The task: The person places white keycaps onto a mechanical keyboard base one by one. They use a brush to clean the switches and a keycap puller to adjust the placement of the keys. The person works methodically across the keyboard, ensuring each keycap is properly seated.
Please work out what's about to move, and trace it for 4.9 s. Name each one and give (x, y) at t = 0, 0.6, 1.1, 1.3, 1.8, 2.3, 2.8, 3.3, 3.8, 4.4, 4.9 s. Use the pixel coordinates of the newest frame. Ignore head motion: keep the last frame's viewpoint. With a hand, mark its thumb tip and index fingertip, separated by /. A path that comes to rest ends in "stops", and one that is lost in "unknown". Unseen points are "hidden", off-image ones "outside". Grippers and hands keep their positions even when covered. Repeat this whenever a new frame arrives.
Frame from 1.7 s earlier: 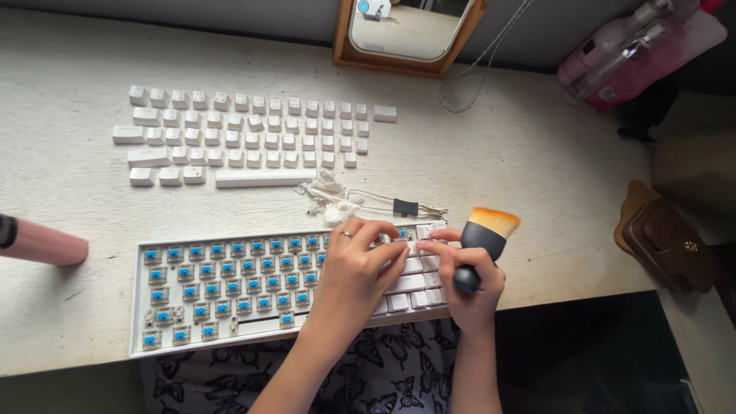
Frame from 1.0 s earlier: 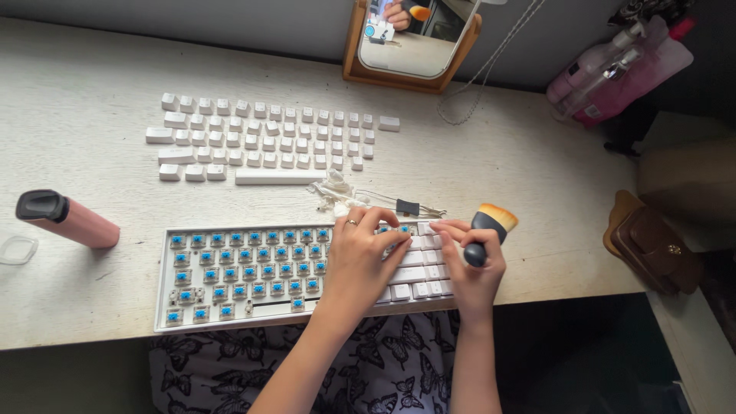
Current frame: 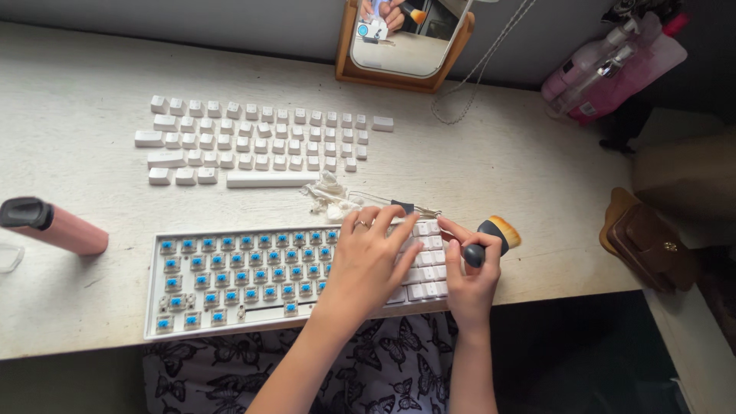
left hand: (420, 245)/(416, 215) (427, 233)/(420, 222) (423, 227)/(416, 209) (430, 233)/(421, 214) (432, 231)/(423, 216) (422, 233)/(421, 220) (441, 238)/(426, 226) (413, 241)/(437, 213) (433, 232)/(432, 216) (424, 248)/(428, 236) (405, 254)/(412, 214)

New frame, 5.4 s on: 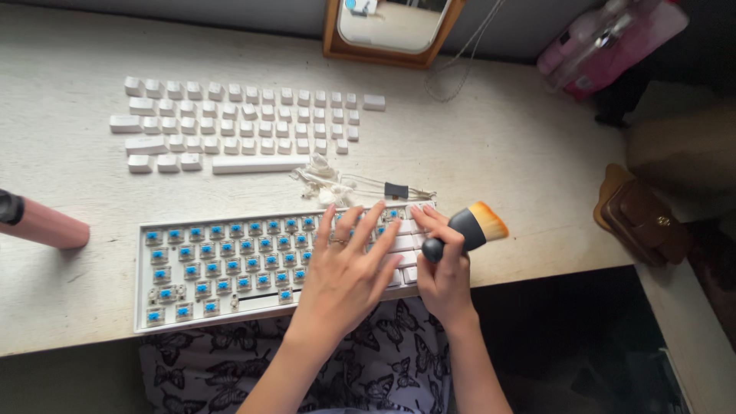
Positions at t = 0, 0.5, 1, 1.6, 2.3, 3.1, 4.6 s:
black-handled brush with orange bristles: (466, 230) (470, 244) (466, 240) (462, 243) (482, 240) (472, 238) (472, 201)
left hand: (397, 259)/(391, 223) (404, 258)/(393, 220) (399, 257)/(385, 215) (371, 252)/(368, 203) (402, 255)/(398, 222) (419, 227)/(396, 220) (420, 227)/(390, 212)
right hand: (424, 247)/(432, 236) (427, 248)/(440, 247) (422, 247)/(435, 243) (419, 253)/(431, 251) (441, 244)/(453, 244) (427, 244)/(445, 247) (419, 229)/(439, 207)

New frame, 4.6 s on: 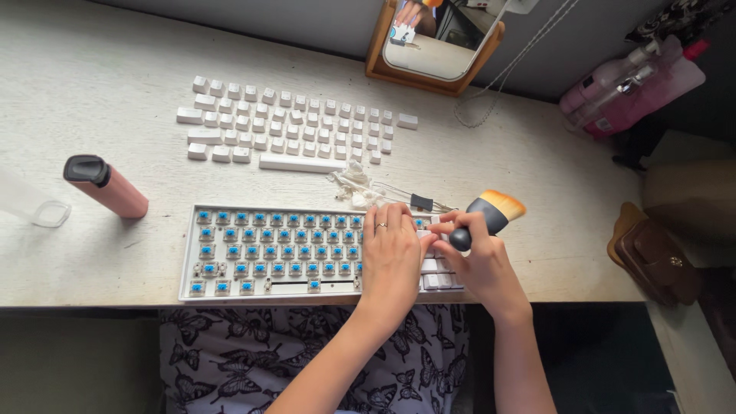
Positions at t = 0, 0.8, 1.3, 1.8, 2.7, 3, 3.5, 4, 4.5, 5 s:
black-handled brush with orange bristles: (486, 217) (495, 211) (425, 215) (328, 236) (334, 246) (329, 249) stops
wire keycap puller with black grip: (421, 202) (421, 202) (423, 200) (425, 198) (465, 201) (475, 206) (465, 228) (453, 222) (453, 218) (475, 191)
medium-width white keycap: (423, 235) (423, 235) (423, 235) (423, 235) (423, 235) (423, 235) (423, 235) (423, 235) (423, 235) (436, 223)
left hand: (435, 238)/(408, 222) (434, 247)/(420, 225) (411, 227)/(426, 201) (305, 267)/(326, 232) (427, 231)/(427, 205) (426, 238)/(426, 214) (426, 233)/(427, 208) (429, 235)/(424, 198) (431, 238)/(423, 194) (429, 237)/(423, 210)
right hand: (435, 239)/(455, 220) (451, 239)/(477, 226) (452, 248)/(443, 199) (420, 207)/(425, 194) (478, 202)/(477, 195) (491, 201)/(485, 192) (478, 242)/(474, 228) (466, 237)/(461, 221) (465, 228)/(466, 209) (495, 192)/(495, 176)

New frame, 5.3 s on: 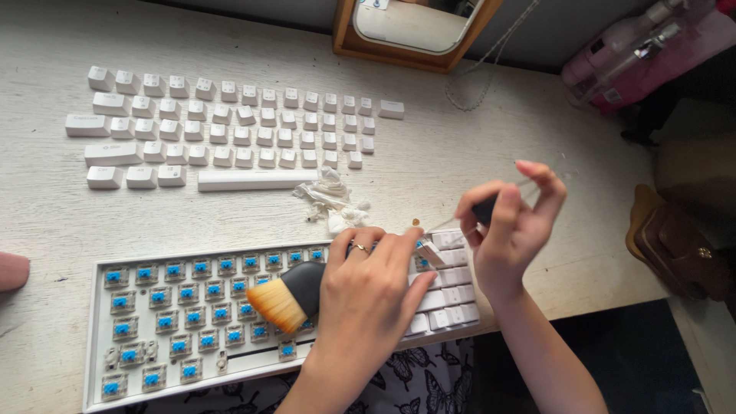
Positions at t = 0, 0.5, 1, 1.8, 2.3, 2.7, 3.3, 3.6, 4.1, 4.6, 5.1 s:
black-handled brush with orange bristles: (302, 291) (286, 287) (276, 287) (276, 287) (276, 287) (276, 287) (276, 287) (276, 287) (276, 287) (294, 269) (311, 259)
wire keycap puller with black grip: (488, 210) (523, 198) (436, 197) (416, 221) stops
medium-width white keycap: (430, 255) (423, 259) (424, 256) (425, 263) (426, 261) (424, 261) (427, 263) (427, 266) (422, 261) (415, 268) (415, 268)
left hand: (432, 277)/(415, 230) (438, 276)/(424, 247) (427, 256)/(421, 248) (424, 276)/(418, 264) (424, 270)/(415, 263) (423, 270)/(416, 259) (422, 272)/(415, 262) (423, 272)/(420, 266) (415, 265)/(413, 264) (324, 281)/(312, 252) (318, 294)/(319, 256)
right hand: (507, 191)/(510, 174) (553, 190)/(566, 179) (449, 182)/(453, 184) (435, 255)/(432, 243) (431, 265)/(425, 252) (434, 271)/(426, 252) (439, 280)/(430, 260) (434, 279)/(426, 261) (429, 269)/(428, 256) (428, 309)/(422, 270) (429, 305)/(421, 271)

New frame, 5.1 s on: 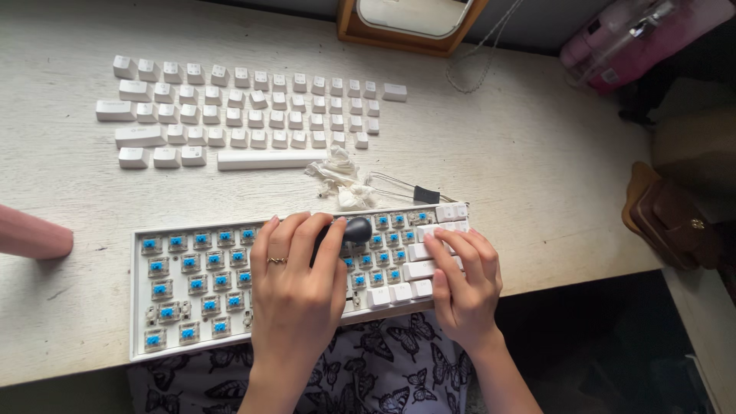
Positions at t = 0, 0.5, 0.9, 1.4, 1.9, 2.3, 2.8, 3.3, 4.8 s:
black-handled brush with orange bristles: (325, 233) (325, 234) (321, 234) (328, 232) (333, 235) (335, 236) (334, 235) (338, 235) (339, 239)
medium-width white keycap: (425, 232) (425, 232) (425, 232) (420, 234) (439, 236) (454, 238) (472, 237) (431, 238) (424, 236)
right hand: (438, 268)/(430, 238) (430, 277)/(431, 253) (435, 276)/(427, 239) (429, 238)/(418, 233) (420, 243)/(419, 229) (444, 258)/(435, 243) (443, 247)/(428, 235) (438, 242)/(435, 236) (441, 255)/(428, 238)

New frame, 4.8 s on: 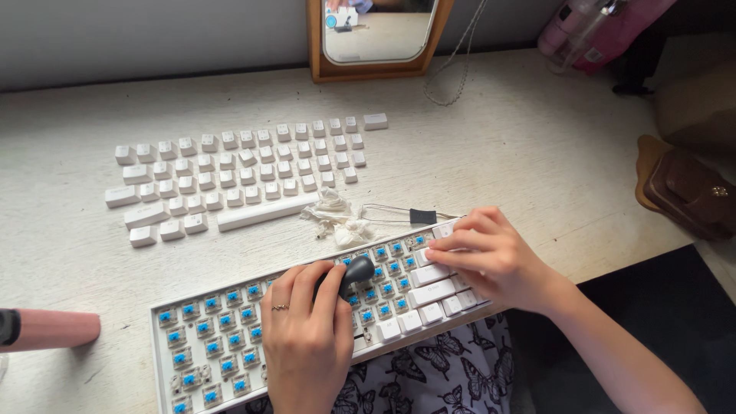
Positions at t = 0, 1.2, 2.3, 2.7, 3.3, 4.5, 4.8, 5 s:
black-handled brush with orange bristles: (342, 275) (342, 281) (309, 305) (322, 302) (339, 309) (461, 270) (454, 277) (463, 250)
wide white backspace keycap: (375, 121) (375, 121) (414, 224) (434, 234) (289, 328) (413, 266) hidden hidden
left hand: (338, 297)/(336, 267) (339, 301)/(333, 274) (385, 283)/(382, 253) (411, 255)/(426, 217) (308, 349)/(278, 309) (427, 279)/(415, 248) (447, 280)/(396, 242) (442, 281)/(385, 239)
right hand: (446, 272)/(428, 259) (449, 226)/(424, 233) (433, 239)/(426, 231) (445, 237)/(441, 228) (367, 319)/(352, 293) (472, 287)/(467, 265) (468, 286)/(470, 262) (469, 265)/(468, 248)

